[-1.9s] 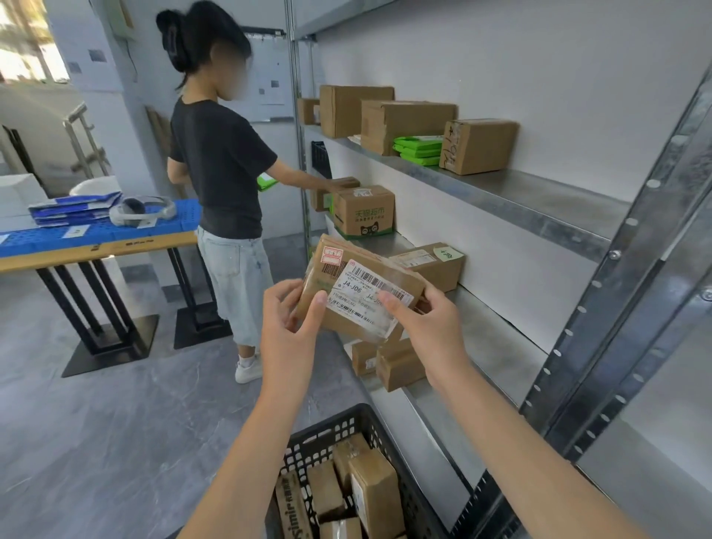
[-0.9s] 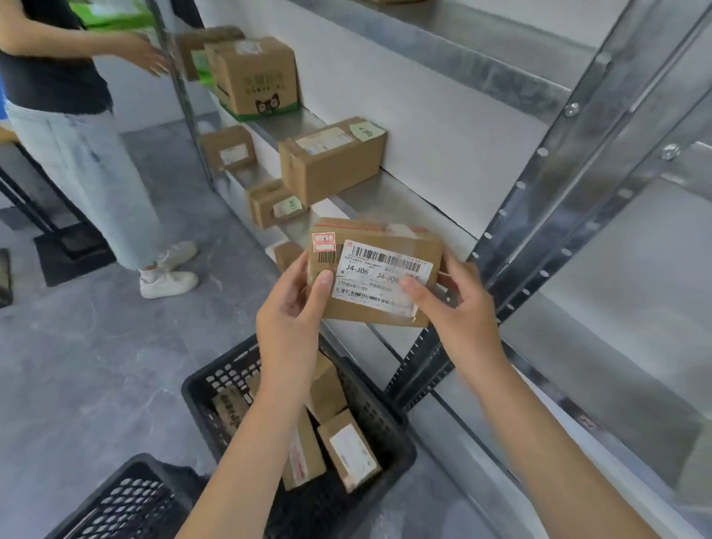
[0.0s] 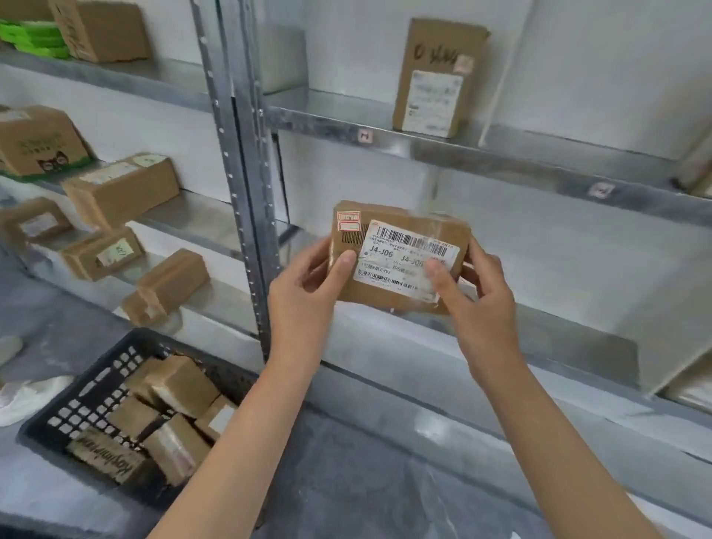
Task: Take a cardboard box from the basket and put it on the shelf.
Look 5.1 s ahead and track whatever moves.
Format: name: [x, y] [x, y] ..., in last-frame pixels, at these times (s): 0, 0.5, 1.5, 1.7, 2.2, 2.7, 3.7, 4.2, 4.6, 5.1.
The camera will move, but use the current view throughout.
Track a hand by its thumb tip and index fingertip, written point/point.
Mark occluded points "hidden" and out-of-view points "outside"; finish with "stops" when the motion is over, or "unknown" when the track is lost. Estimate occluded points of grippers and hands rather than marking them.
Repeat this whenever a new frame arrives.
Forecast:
cardboard box with J4-J06 label: [397, 258] outside outside outside outside outside outside outside outside hidden
left hand: [350, 259]/[342, 234] outside outside outside outside outside outside outside outside outside
right hand: [432, 261]/[449, 227] outside unknown

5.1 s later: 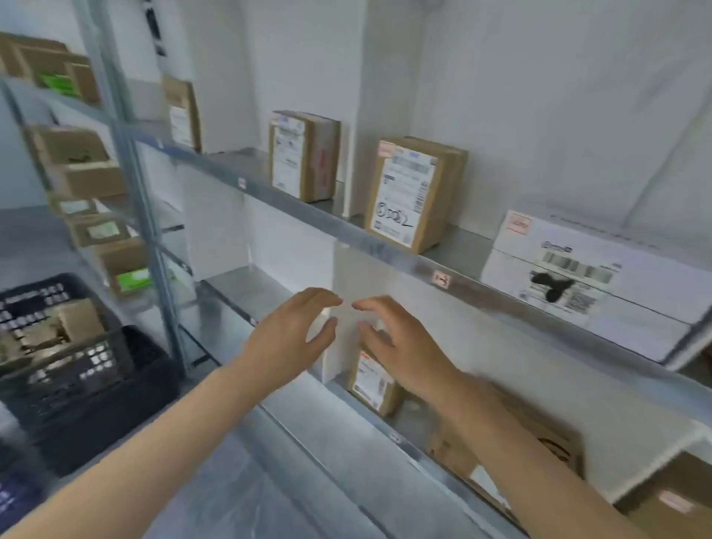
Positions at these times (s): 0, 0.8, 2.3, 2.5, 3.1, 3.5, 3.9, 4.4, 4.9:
tall cardboard box with white label and 1-1 sticker: [78, 320] [78, 320] [78, 320] [78, 320] [78, 320] [75, 327] [75, 332] [57, 323] outside
left hand: [333, 318]/[341, 300] outside outside outside [38, 308]/[36, 311] [61, 328]/[63, 334] [56, 337]/[63, 334] [34, 322]/[38, 331] outside
right hand: [358, 321]/[352, 306] outside [6, 235]/[14, 231] [15, 244]/[25, 241] [48, 298]/[51, 293] [49, 307]/[53, 306] [44, 309]/[62, 313] [60, 311]/[60, 301] outside

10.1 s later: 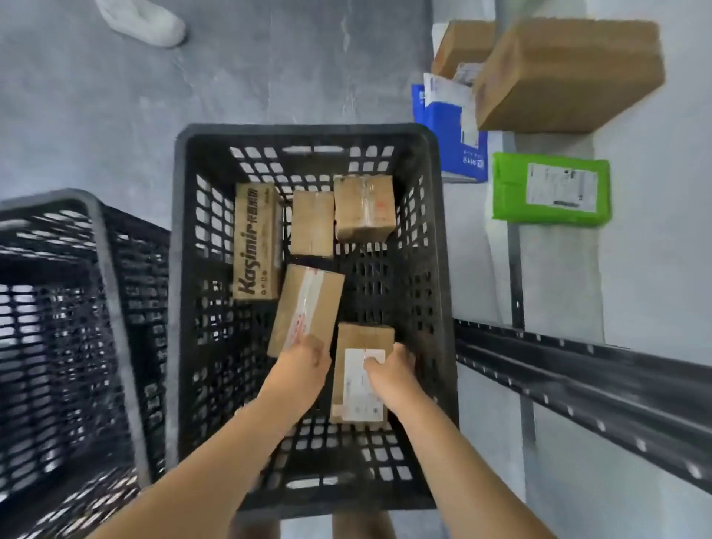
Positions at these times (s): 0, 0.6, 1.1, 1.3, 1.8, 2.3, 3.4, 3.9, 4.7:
cardboard box with split white label and red sticker: [362, 372] [361, 369] [322, 306] [256, 267] hidden hidden hidden hidden hidden
left hand: [325, 351]/[324, 356] [335, 374]/[332, 366] [270, 325]/[276, 310] [149, 293]/[172, 262] unknown
right hand: [367, 357]/[389, 344] [368, 363]/[387, 357] [371, 298]/[362, 293] [339, 205]/[355, 184] unknown

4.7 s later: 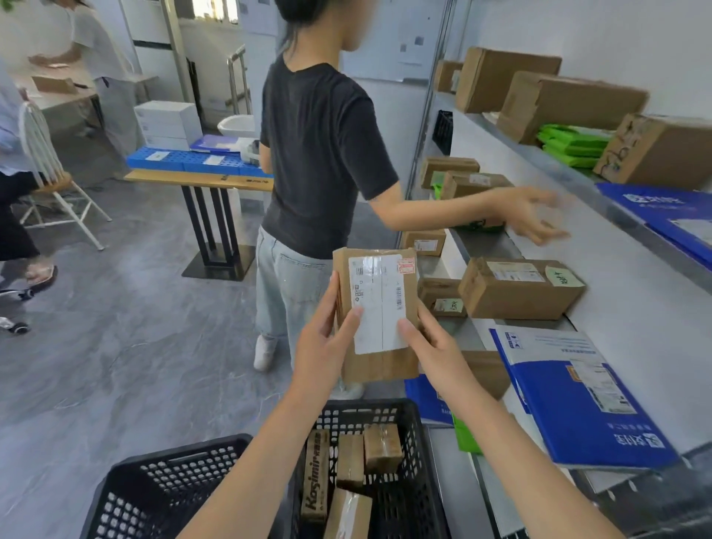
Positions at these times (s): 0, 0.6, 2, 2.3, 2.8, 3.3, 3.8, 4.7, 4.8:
left hand: [360, 309]/[337, 272] [353, 307]/[338, 274] outside unknown
right hand: [398, 318]/[403, 291] [392, 318]/[408, 285] outside unknown

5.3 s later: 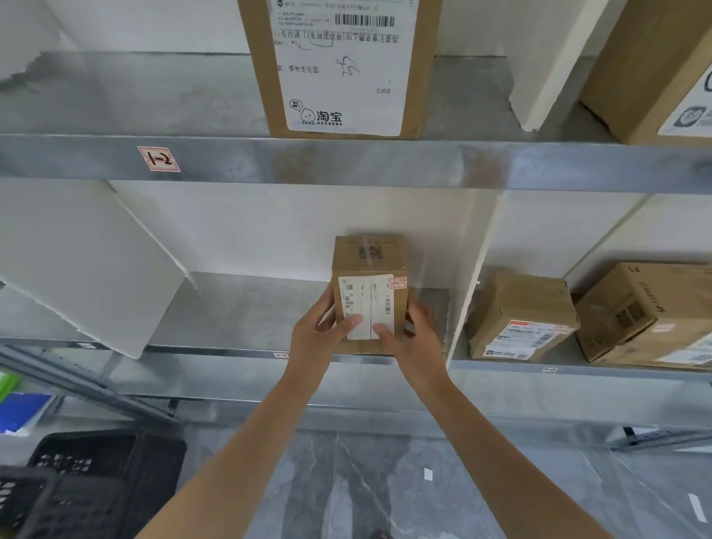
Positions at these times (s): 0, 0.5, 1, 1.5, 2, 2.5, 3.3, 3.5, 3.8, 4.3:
cardboard box with split white label and red sticker: [369, 295] [366, 294] [363, 306] [361, 314] [297, 325] [193, 299] [164, 307] [164, 307] hidden hidden
left hand: [358, 315]/[345, 282] [355, 323]/[342, 288] [355, 329]/[345, 295] [341, 339]/[325, 310] [310, 337]/[302, 308] [216, 328]/[215, 299] outside outside outside outside
right hand: [377, 323]/[398, 288] [373, 327]/[403, 288] [374, 333]/[398, 298] [371, 344]/[394, 313] [332, 346]/[336, 316] [262, 340]/[268, 294] [5, 423]/[3, 394] outside outside outside

